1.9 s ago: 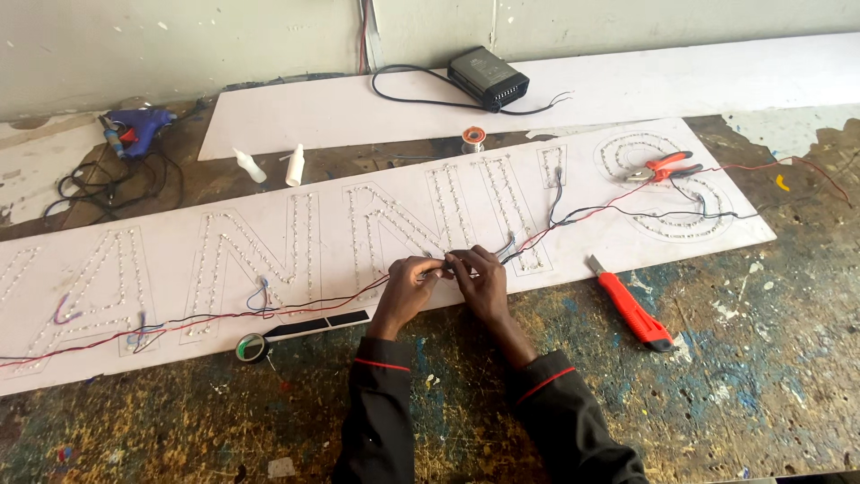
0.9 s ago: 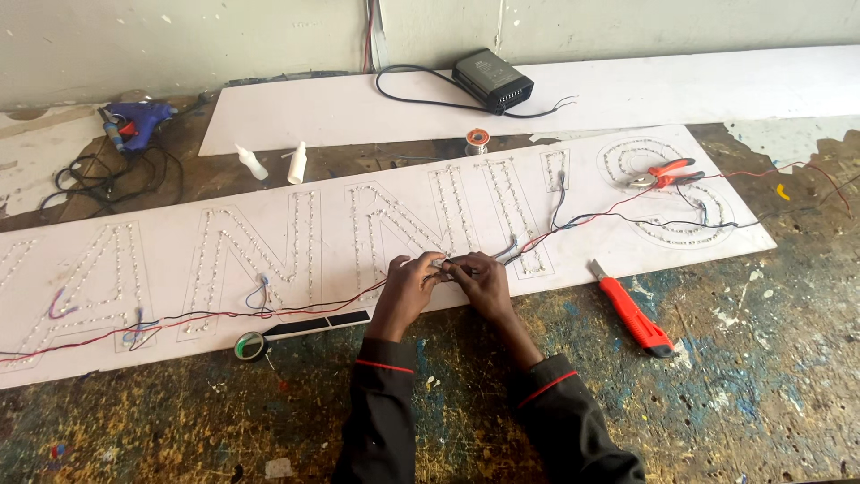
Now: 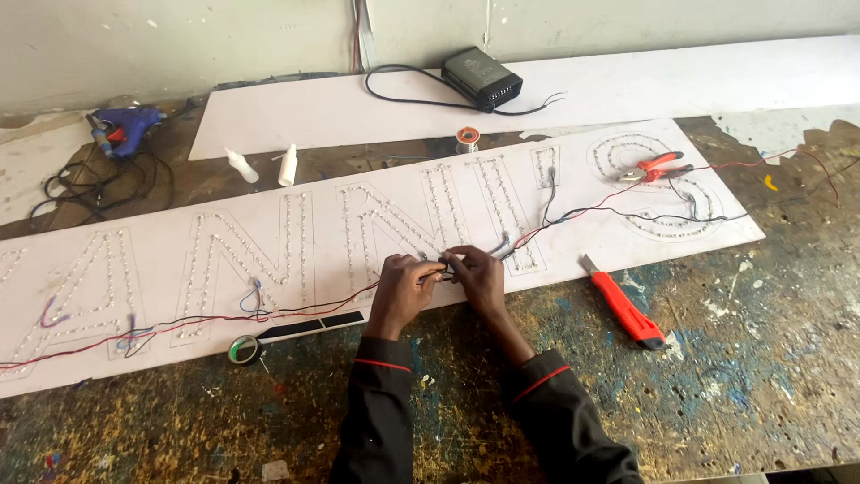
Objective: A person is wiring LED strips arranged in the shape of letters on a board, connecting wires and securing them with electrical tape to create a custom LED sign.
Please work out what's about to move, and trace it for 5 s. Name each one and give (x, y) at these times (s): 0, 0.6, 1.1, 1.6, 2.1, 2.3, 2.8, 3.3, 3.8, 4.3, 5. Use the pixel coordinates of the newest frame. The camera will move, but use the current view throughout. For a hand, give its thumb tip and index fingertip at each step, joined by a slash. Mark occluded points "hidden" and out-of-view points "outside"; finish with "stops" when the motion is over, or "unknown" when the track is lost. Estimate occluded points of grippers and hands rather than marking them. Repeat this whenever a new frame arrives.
left hand: (436, 275)/(444, 268) (429, 269)/(437, 264) (421, 266)/(429, 260) (428, 266)/(435, 266) (424, 263)/(436, 262) (428, 265)/(438, 262) (432, 268)/(433, 255) (438, 271)/(434, 261) (427, 262)/(435, 260) (429, 270)/(430, 274) (429, 272)/(432, 273)

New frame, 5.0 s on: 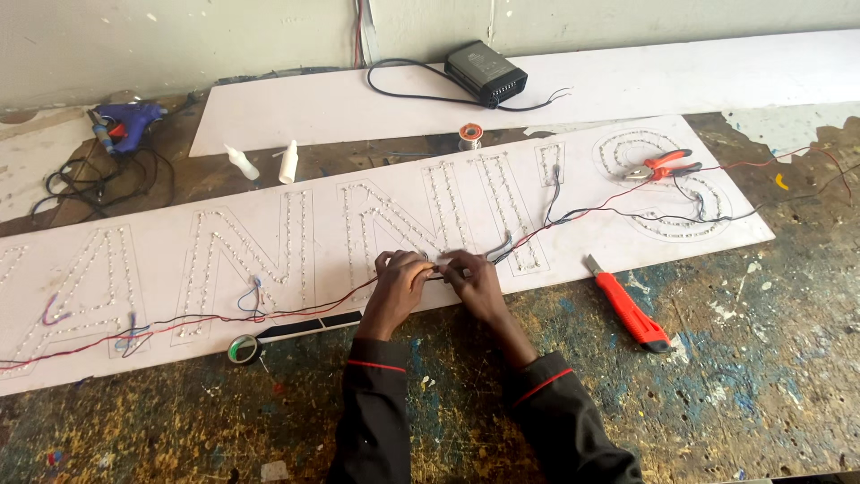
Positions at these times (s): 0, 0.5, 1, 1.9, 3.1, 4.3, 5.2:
left hand: (431, 271)/(434, 272) (432, 262)/(433, 265) (436, 274)/(426, 249) (429, 272)/(433, 255) (432, 265)/(436, 261) (431, 268)/(433, 259) (428, 270)/(431, 268)
right hand: (437, 265)/(435, 263) (448, 257)/(444, 240) (446, 264)/(465, 247) (440, 265)/(437, 255) (437, 265)/(439, 262) stops

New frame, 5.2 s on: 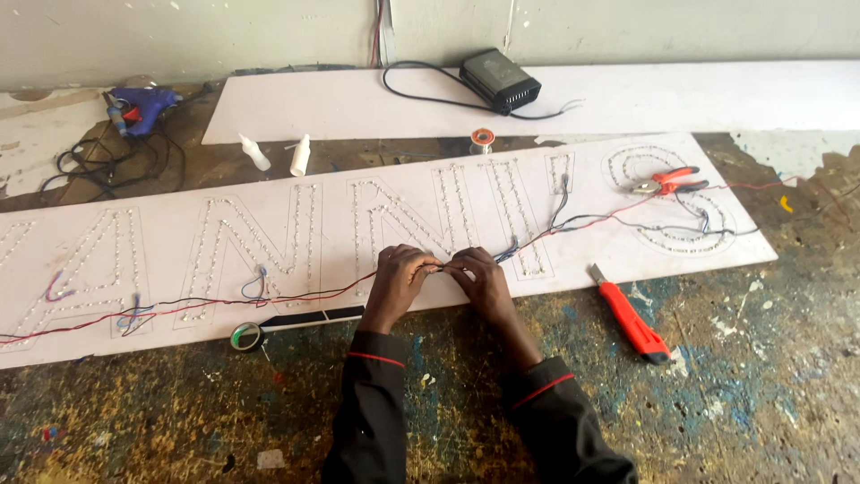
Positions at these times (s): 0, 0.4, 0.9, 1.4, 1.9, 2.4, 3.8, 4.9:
long white LED letter sign board: (378, 246) (378, 246) (378, 246) (378, 246) (380, 247) (370, 250) (378, 256) (424, 265)
red and black wires: (374, 276) (373, 282) (371, 281) (362, 287) (372, 287) (372, 287) (372, 287) (484, 309)
left hand: (437, 267)/(440, 266) (438, 269)/(440, 249) (446, 275)/(421, 252) (431, 290)/(426, 255) (437, 310)/(430, 258) (434, 310)/(447, 254) (444, 309)/(452, 288) (564, 322)/(559, 311)
right hand: (445, 268)/(445, 266) (446, 262)/(450, 253) (453, 262)/(458, 256) (440, 280)/(452, 233) (435, 301)/(438, 265) (439, 312)/(437, 263) (456, 312)/(454, 288) (557, 266)/(559, 270)

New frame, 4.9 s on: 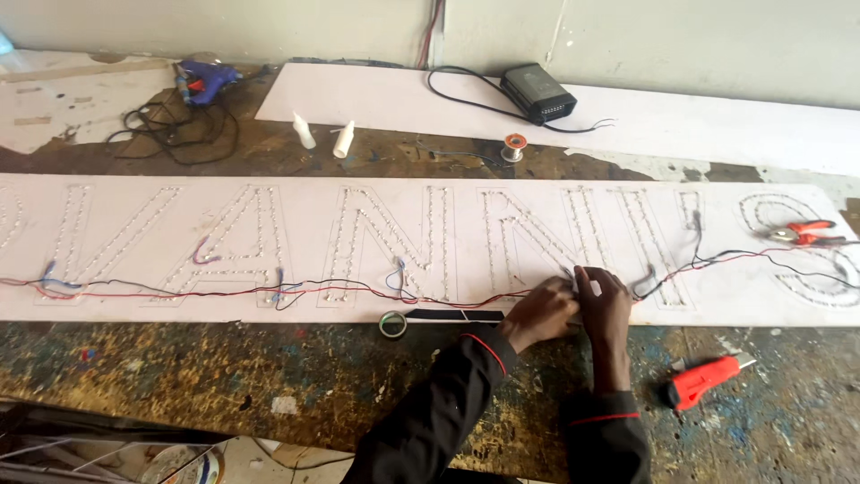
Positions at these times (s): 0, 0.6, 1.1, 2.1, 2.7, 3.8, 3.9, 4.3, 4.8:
long white LED letter sign board: (450, 251) (455, 253) (455, 253) (455, 253) (457, 248) (446, 252) (450, 256) (466, 254) (477, 243)
red and black wires: (504, 296) (537, 286) (512, 291) (522, 300) stops
left hand: (577, 322)/(574, 312) (514, 299)/(524, 265) (488, 305)/(488, 298) (489, 305)/(489, 287) (486, 315)/(501, 284) (473, 307)/(480, 289) (482, 316)/(490, 300) (504, 315)/(515, 298) (534, 315)/(538, 294)
right hand: (577, 268)/(578, 272) (561, 262)/(557, 275) (514, 278)/(517, 285) (504, 332)/(506, 286) (503, 320)/(510, 271) (541, 314)/(526, 286) (552, 325)/(535, 297) (574, 324)/(562, 297) (572, 317)/(570, 283)

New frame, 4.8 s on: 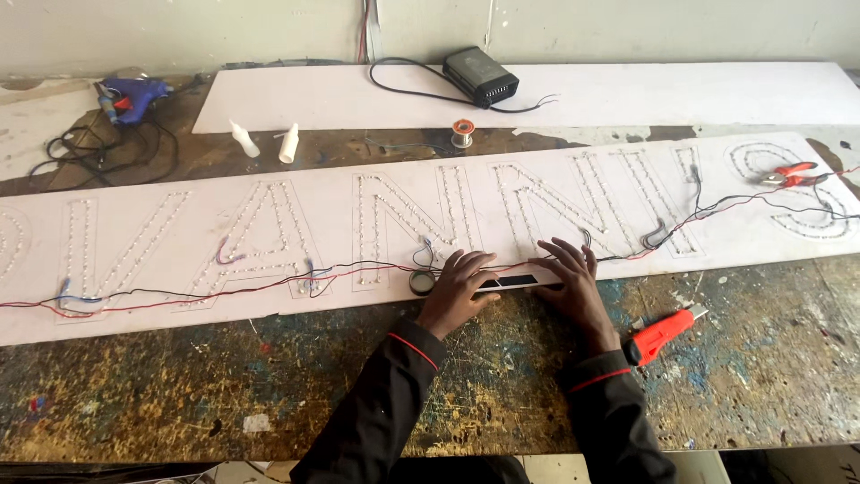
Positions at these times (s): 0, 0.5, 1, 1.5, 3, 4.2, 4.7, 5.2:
red and black wires: (504, 266) (504, 266) (504, 266) (504, 266) (504, 266) (504, 266) (463, 272) (445, 250)
short piece of black tape: (516, 281) (516, 281) (516, 281) (519, 283) hidden (480, 254) (498, 227) (455, 252)
left hand: (497, 295)/(498, 275) (497, 287)/(496, 275) (499, 290)/(498, 279) (516, 284)/(509, 280) (537, 284)/(528, 287) (471, 242)/(471, 247) (448, 279)/(444, 274) (433, 248)/(441, 241)
right hand: (533, 292)/(528, 260) (533, 220)/(525, 241) (540, 217)/(530, 242) (539, 218)/(527, 243) (539, 220)/(526, 246) (480, 255)/(480, 253) (500, 229)/(496, 225) (453, 247)/(450, 251)

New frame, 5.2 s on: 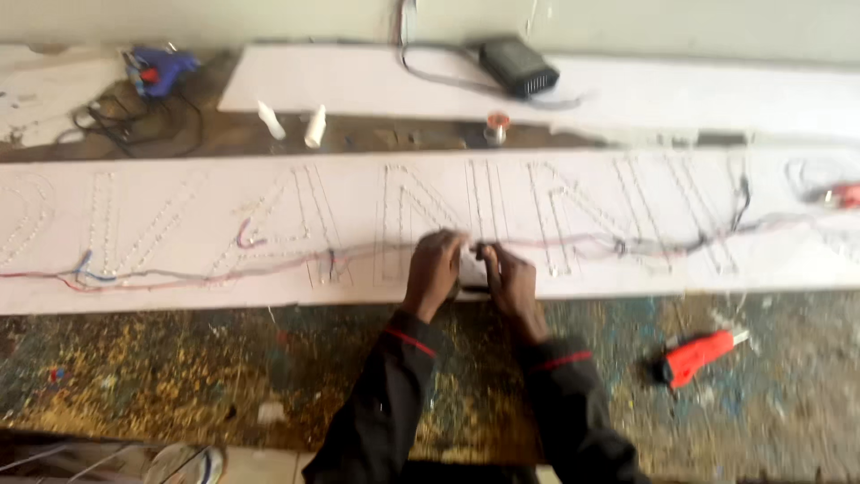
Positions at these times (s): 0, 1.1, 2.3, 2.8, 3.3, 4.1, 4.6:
short piece of black tape: (482, 250) (485, 248) (477, 244) (485, 237) (478, 241) (463, 233) (460, 237)
left hand: (459, 245)/(468, 238) (468, 258)/(467, 256) (452, 235)/(452, 237) (451, 238)/(451, 250) (460, 235)/(458, 236) (452, 229)/(455, 237) (443, 226)/(451, 239)
right hand: (482, 246)/(477, 249) (486, 246)/(476, 265) (481, 249)/(480, 264) (486, 237)/(479, 266) (479, 246)/(473, 252) (462, 238)/(458, 246) (460, 243)/(455, 249)

